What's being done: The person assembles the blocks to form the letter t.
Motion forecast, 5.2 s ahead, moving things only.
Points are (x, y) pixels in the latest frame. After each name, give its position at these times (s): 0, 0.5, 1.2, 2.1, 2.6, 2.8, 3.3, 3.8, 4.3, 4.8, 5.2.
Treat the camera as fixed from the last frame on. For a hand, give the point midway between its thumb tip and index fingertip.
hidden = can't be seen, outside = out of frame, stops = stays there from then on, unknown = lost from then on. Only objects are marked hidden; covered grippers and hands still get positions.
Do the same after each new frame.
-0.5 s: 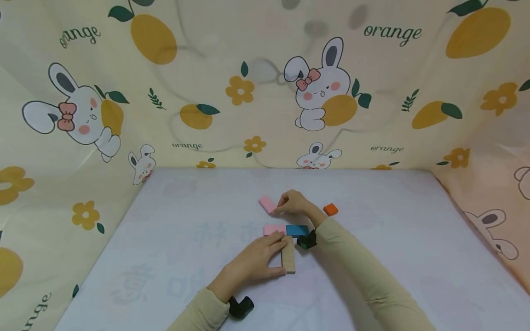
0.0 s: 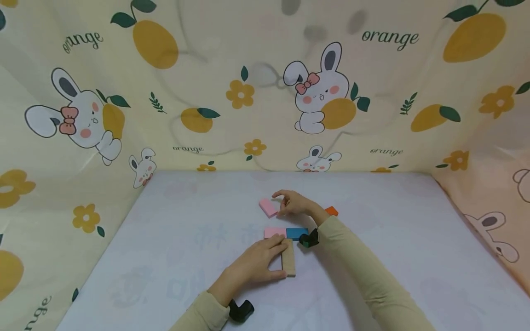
pink rectangular block: (268, 207) (268, 207) (268, 207) (271, 206) (272, 207) (273, 207) (274, 208) (275, 209) (276, 211) (279, 212) (281, 214)
right hand: (282, 206) (278, 205) (275, 208) (279, 206) (280, 207) (280, 208) (281, 209) (284, 210) (285, 212) (287, 213) (289, 215)

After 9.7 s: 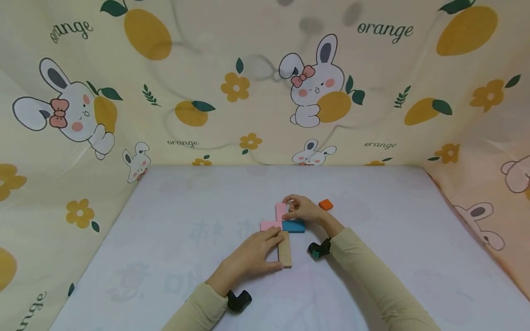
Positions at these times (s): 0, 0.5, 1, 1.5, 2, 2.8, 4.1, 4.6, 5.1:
right hand: (290, 210) (291, 206) (301, 202) (313, 203) (326, 204) (336, 205) stops

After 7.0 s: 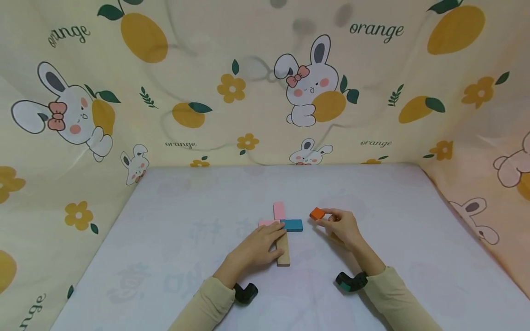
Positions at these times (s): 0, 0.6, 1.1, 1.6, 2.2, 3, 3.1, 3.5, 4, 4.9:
orange square block: (317, 214) (314, 217) (313, 220) (309, 225) (306, 232) (299, 241) (298, 242) (293, 248) (294, 249) (292, 259)
right hand: (326, 216) (324, 219) (323, 222) (318, 227) (315, 233) (309, 243) (308, 244) (304, 250) (305, 250) (302, 260)

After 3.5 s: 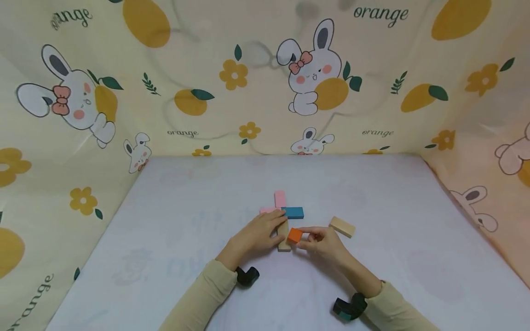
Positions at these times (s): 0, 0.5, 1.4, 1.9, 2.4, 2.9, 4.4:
orange square block: (295, 235) (295, 236) (293, 246) (294, 250) (296, 255) (296, 257) (292, 259)
right hand: (305, 237) (306, 237) (303, 247) (304, 251) (305, 255) (304, 258) (299, 261)

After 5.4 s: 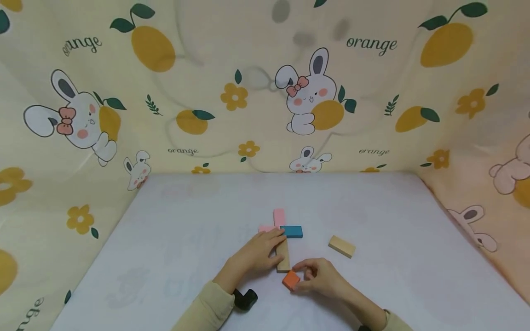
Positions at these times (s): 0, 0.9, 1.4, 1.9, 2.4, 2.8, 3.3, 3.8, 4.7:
right hand: (301, 278) (309, 266) (319, 257) (329, 249) (336, 243) (343, 242) (349, 240) (352, 244) (351, 247)

